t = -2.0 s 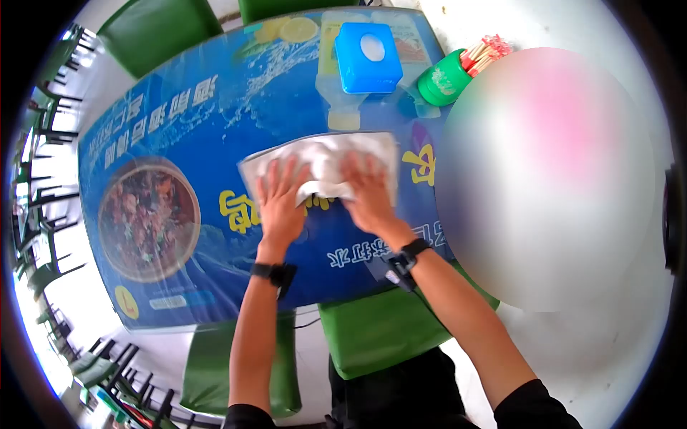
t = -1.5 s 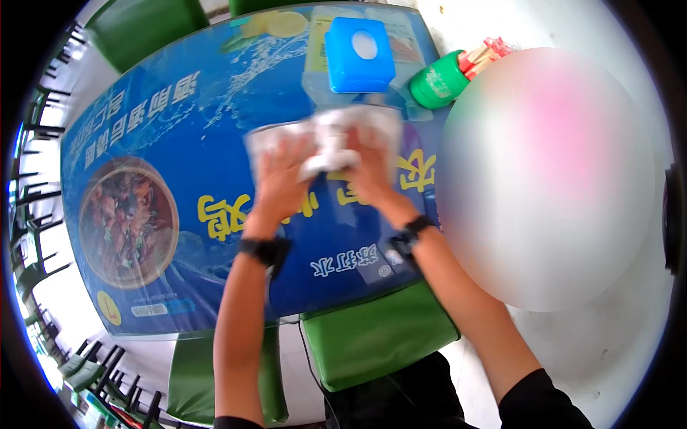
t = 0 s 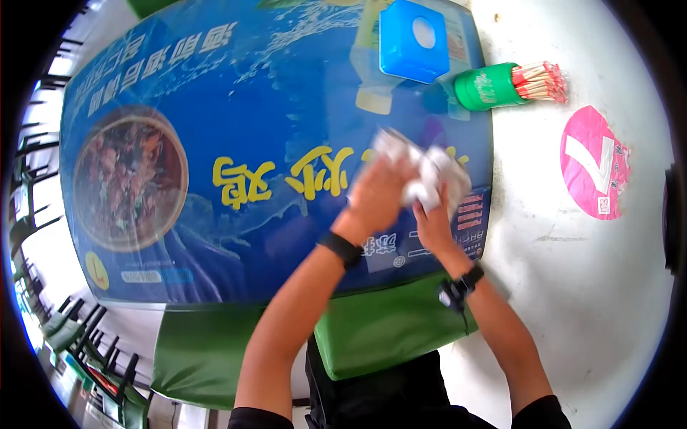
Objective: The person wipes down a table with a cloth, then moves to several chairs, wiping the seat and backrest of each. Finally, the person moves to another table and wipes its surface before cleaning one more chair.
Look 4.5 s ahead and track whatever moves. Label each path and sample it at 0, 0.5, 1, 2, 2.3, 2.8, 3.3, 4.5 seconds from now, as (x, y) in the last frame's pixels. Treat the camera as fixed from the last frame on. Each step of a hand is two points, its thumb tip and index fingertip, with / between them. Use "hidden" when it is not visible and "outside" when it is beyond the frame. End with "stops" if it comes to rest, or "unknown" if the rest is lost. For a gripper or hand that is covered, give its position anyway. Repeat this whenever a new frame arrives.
white cleaning cloth: (423, 174) (389, 217) (329, 249) (406, 252) (315, 253) (305, 275) (259, 287) (263, 275)
left hand: (397, 194)/(414, 167) (368, 250)/(389, 225) (313, 300)/(325, 271) (380, 278)/(404, 265) (292, 281)/(314, 264) (300, 316)/(305, 290) (278, 313)/(262, 295) (277, 301)/(263, 279)
right hand: (413, 204)/(417, 182) (410, 249)/(400, 219) (357, 272)/(333, 255) (443, 290)/(424, 269) (370, 278)/(342, 264) (366, 282)/(338, 267) (289, 290)/(259, 278) (315, 281)/(282, 275)

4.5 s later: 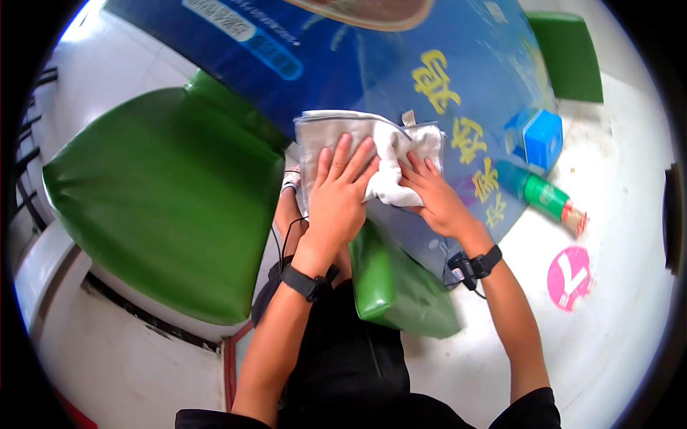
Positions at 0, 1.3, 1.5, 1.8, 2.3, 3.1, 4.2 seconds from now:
white cleaning cloth: (370, 156) (417, 206) (419, 205) (419, 208) (397, 185) (354, 104) (321, 96)
left hand: (356, 192)/(379, 159) (377, 197)/(411, 195) (377, 203)/(412, 200) (375, 210)/(412, 205) (340, 178)/(382, 177) (298, 106)/(347, 101) (272, 91)/(322, 93)
right hand: (411, 204)/(393, 174) (438, 358)/(454, 343) (444, 357)/(459, 340) (404, 352)/(409, 344) (316, 360)/(332, 337) (349, 144)/(391, 123) (307, 156)/(332, 119)

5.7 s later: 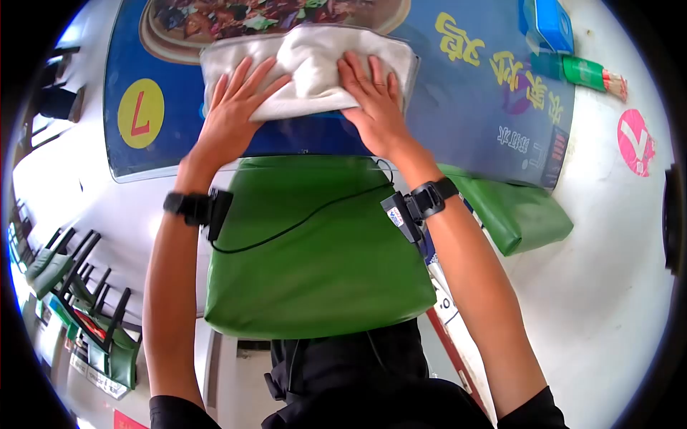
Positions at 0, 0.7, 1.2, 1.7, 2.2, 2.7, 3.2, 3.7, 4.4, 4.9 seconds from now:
white cleaning cloth: (309, 73) (303, 75) (223, 66) (220, 108) (197, 145) (174, 149) (143, 148) (259, 109) (303, 101) (326, 101)
left hand: (257, 114)/(289, 78) (266, 130)/(292, 79) (203, 109)/(210, 71) (195, 148)/(213, 114) (184, 185)/(196, 151) (166, 185)/(173, 153) (145, 191)/(138, 164) (233, 150)/(256, 115) (280, 105)/(278, 73) (321, 92)/(305, 94)
right hand: (341, 106)/(340, 65) (342, 106)/(340, 62) (241, 84)/(254, 47) (251, 146)/(257, 102) (222, 188)/(217, 145) (197, 186)/(189, 146) (142, 183)/(129, 148) (296, 161)/(297, 123) (484, 335)/(488, 319) (411, 268)/(417, 253)

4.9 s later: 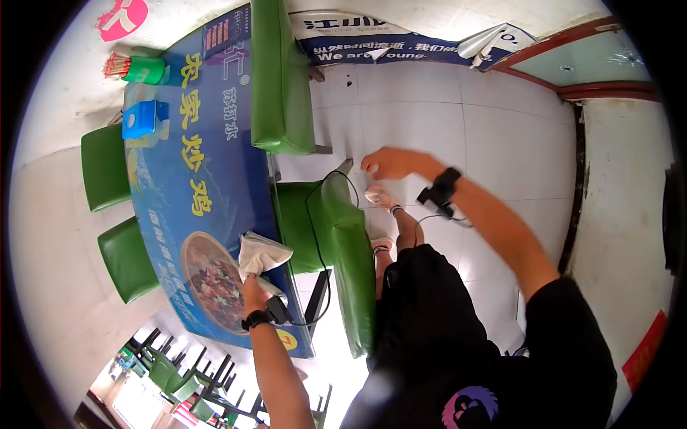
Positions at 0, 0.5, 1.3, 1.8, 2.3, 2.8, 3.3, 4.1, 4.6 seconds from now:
white cleaning cloth: (261, 260) (257, 215) (356, 296) (399, 406) (368, 415) (314, 390) (278, 343) (258, 321) (258, 323)
left hand: (253, 268)/(258, 272) (271, 231)/(249, 221) (335, 305)/(354, 270) (391, 417)/(386, 401) (359, 419)/(352, 409) (290, 391)/(294, 386) (269, 349)/(275, 345) (253, 329)/(249, 320) (251, 329)/(249, 321)
right hand: (374, 179)/(362, 169) (329, 254)/(316, 249) (425, 359)/(425, 356) (415, 420)/(415, 424) (398, 411)/(394, 407) (339, 390)/(337, 387) (303, 360)/(291, 350) (270, 329)/(265, 320) (272, 332)/(268, 322)

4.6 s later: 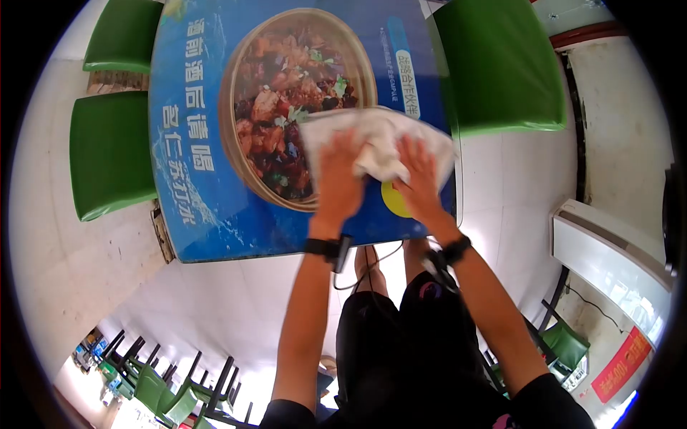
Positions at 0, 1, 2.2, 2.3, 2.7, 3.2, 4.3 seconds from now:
white cleaning cloth: (378, 148) (424, 177) (274, 199) (292, 232) (236, 213) (225, 208) (213, 228)
left hand: (358, 170)/(364, 140) (417, 203)/(425, 172) (274, 224)/(264, 196) (296, 256)/(281, 227) (240, 232)/(228, 206) (229, 233)/(216, 205) (225, 244)/(206, 225)
right hand: (394, 178)/(399, 142) (431, 210)/(435, 176) (280, 232)/(278, 199) (303, 265)/(300, 233) (242, 240)/(242, 208) (232, 237)/(228, 209) (233, 256)/(214, 226)

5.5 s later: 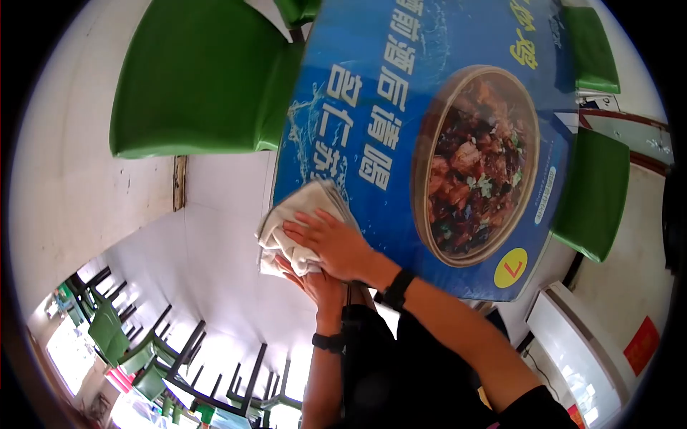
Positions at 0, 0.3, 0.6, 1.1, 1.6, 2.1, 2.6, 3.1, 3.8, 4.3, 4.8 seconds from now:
white cleaning cloth: (304, 227) (361, 104) (320, 180) (367, 182) (442, 207) (495, 168) (523, 130) (469, 88) (340, 102) (357, 241) (354, 250)
left hand: (327, 249)/(299, 236) (371, 136)/(352, 107) (334, 216)/(307, 194) (361, 219)/(351, 192) (426, 241)/(430, 210) (482, 197)/(492, 164) (516, 149)/(516, 123) (443, 99)/(449, 76) (326, 134)/(312, 105) (315, 273)/(337, 248) (324, 271)/(337, 248)
right hand: (309, 251)/(287, 225) (384, 131)/(375, 98) (335, 205)/(313, 172) (378, 205)/(371, 167) (445, 236)/(455, 199) (487, 196)/(503, 170) (523, 151)/(536, 130) (464, 107)/(484, 85) (334, 126)/(340, 88) (383, 296)/(373, 268) unknown

